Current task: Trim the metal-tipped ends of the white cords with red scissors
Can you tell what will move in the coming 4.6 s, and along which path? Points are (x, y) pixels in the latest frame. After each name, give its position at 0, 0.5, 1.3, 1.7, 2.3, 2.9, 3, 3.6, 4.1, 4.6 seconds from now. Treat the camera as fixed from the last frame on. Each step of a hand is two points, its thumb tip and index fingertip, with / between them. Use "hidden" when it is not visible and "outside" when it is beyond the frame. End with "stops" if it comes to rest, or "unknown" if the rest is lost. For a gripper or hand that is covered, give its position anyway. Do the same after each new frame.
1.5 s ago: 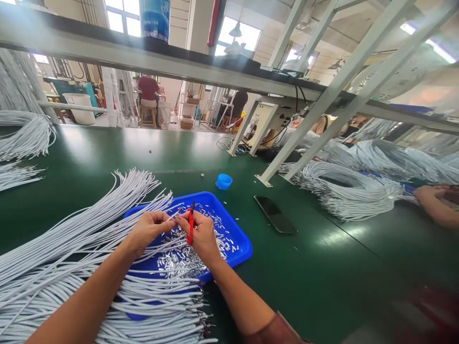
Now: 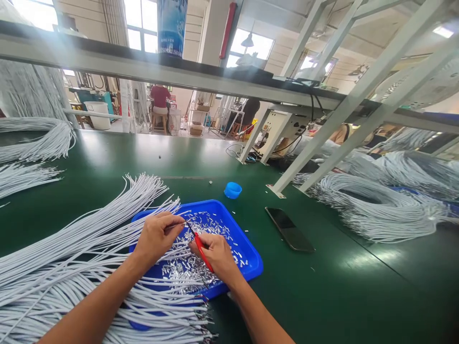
red scissors: (200, 247) (207, 242) (217, 231) (209, 239) (226, 233) (211, 235) (207, 234) (195, 236) (190, 241) (192, 232)
bunch of white cords: (164, 208) (164, 208) (164, 208) (164, 208) (167, 215) (175, 217) (175, 218) (161, 205) (163, 209) (159, 209)
single white cord: (178, 225) (178, 230) (185, 239) (186, 234) hidden hidden hidden hidden hidden hidden
left hand: (184, 225)/(186, 224) (186, 229)/(185, 236) (193, 242)/(186, 246) (191, 236)/(185, 242) (174, 225)/(174, 207) (183, 227)/(175, 231) (184, 228)/(177, 232) (171, 213)/(163, 220) (177, 217)/(170, 224) (172, 216)/(169, 222)
right hand: (192, 242)/(209, 254) (191, 238)/(194, 243) (212, 218)/(212, 236) (192, 235)/(193, 235) (215, 217)/(214, 236) (196, 230)/(193, 232) (192, 228)/(189, 226) (180, 230)/(182, 232) (179, 236)/(193, 249) (182, 229)/(186, 233)

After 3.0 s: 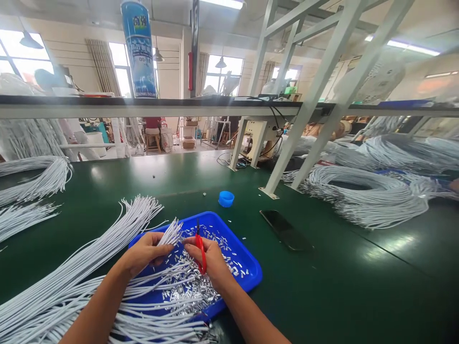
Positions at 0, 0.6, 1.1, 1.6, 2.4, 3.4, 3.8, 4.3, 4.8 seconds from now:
red scissors: (200, 248) (190, 252) (186, 258) (187, 249) (205, 229) (194, 241) (187, 256) (188, 256) (197, 242)
bunch of white cords: (166, 237) (153, 227) (155, 231) (152, 231) (156, 235) (161, 237) (155, 229) (157, 232) (158, 233)
left hand: (177, 246)/(171, 251) (163, 233)/(157, 240) (169, 236)/(164, 244) (164, 235)/(163, 242) (171, 248)/(167, 244) (175, 248)/(175, 246) (166, 234)/(168, 234) (169, 237)/(168, 239) (170, 237)/(171, 242)
right hand: (185, 245)/(183, 244) (175, 249)/(178, 251) (175, 255)/(190, 267) (177, 247)/(182, 250) (193, 223)/(197, 231) (177, 240)/(178, 241) (175, 251)/(183, 260) (177, 252)/(193, 263) (182, 239)/(183, 243)

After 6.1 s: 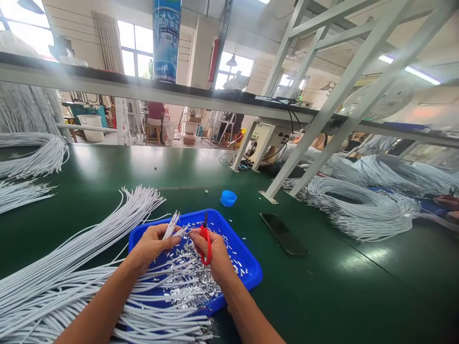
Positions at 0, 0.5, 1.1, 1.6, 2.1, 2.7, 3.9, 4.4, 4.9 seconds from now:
red scissors: (206, 240) (198, 247) (196, 252) (194, 250) (192, 245) (209, 246) (208, 244) (204, 246) (211, 241)
left hand: (184, 237)/(183, 234) (180, 229)/(173, 237) (182, 232)/(179, 233) (179, 229)/(177, 234) (189, 241)/(183, 246) (186, 236)/(184, 236) (191, 241)/(189, 246) (193, 244)/(190, 247) (187, 241)/(184, 236)
right hand: (190, 234)/(189, 236) (186, 242)/(187, 246) (185, 247)/(197, 260) (185, 248)/(192, 254) (190, 238)/(193, 247) (193, 241)/(195, 242) (196, 237)/(190, 238) (196, 237)/(198, 248) (198, 233)/(199, 237)

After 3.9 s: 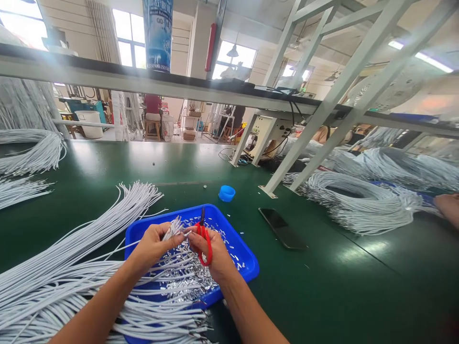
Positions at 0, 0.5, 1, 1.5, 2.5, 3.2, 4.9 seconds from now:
red scissors: (204, 239) (199, 241) (207, 236) (197, 250) (190, 246) (201, 247) (210, 234)
left hand: (186, 237)/(184, 242) (187, 240)/(186, 243) (182, 237)/(180, 232) (179, 229)/(177, 229) (183, 237)/(174, 247) (180, 229)/(176, 232) unknown
right hand: (191, 232)/(186, 234) (192, 232)/(194, 243) (193, 228)/(195, 232) (184, 246)/(203, 254) (186, 238)/(189, 248) (189, 240)/(198, 248) (195, 228)/(194, 232)

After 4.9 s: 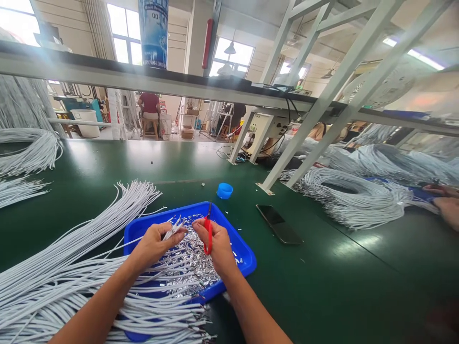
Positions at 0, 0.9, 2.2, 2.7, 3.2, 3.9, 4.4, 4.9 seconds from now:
red scissors: (208, 230) (197, 245) (211, 234) (198, 245) (195, 247) (214, 232) (206, 237) (208, 235)
bunch of white cords: hidden (164, 225) (170, 232) (166, 228) (169, 231) (170, 232) (173, 235) (173, 236)
right hand: (194, 224)/(192, 229) (184, 241)/(200, 252) (199, 223)/(200, 232) (185, 242)/(200, 253) (181, 245)/(197, 254) (204, 220)/(203, 235) (189, 230)/(189, 237) (192, 228)/(190, 237)

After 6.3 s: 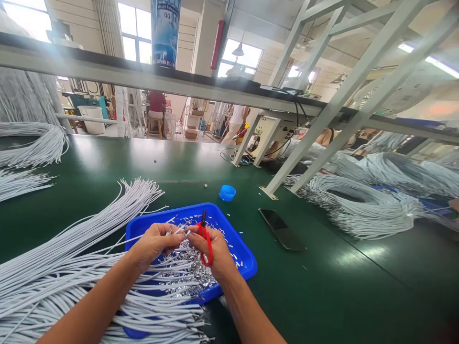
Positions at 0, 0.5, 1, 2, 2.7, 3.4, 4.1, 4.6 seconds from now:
red scissors: (204, 239) (192, 245) (198, 243) (193, 247) (194, 248) (204, 241) (205, 236) (201, 244)
bunch of white cords: (169, 234) (168, 240) (160, 239) (156, 236) (159, 230) (163, 230) (169, 236) (161, 233)
left hand: (187, 234)/(177, 242) (187, 234)/(177, 243) (179, 231)/(180, 231) (176, 223)/(171, 228) (178, 228)/(176, 228) (181, 226)/(176, 233) (188, 240)/(188, 227) (183, 227)/(182, 225)
right hand: (190, 234)/(187, 233) (192, 234)/(195, 245) (186, 238)/(183, 235) (181, 244)/(189, 252) (181, 247)/(184, 252) (188, 236)/(190, 240) (193, 231)/(192, 227) (189, 241)/(206, 254)

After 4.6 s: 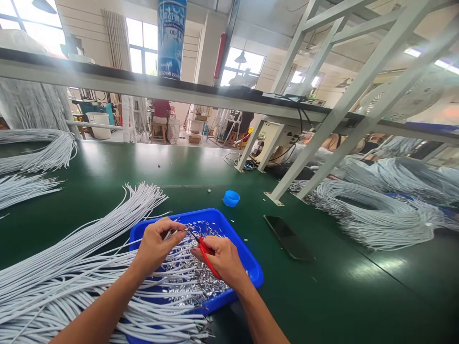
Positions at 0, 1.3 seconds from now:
red scissors: (204, 251) (215, 244)
bunch of white cords: (164, 239) (165, 269)
left hand: (187, 233)/(186, 231) (192, 240)/(188, 248)
right hand: (192, 247)/(209, 261) (199, 238)/(195, 240)

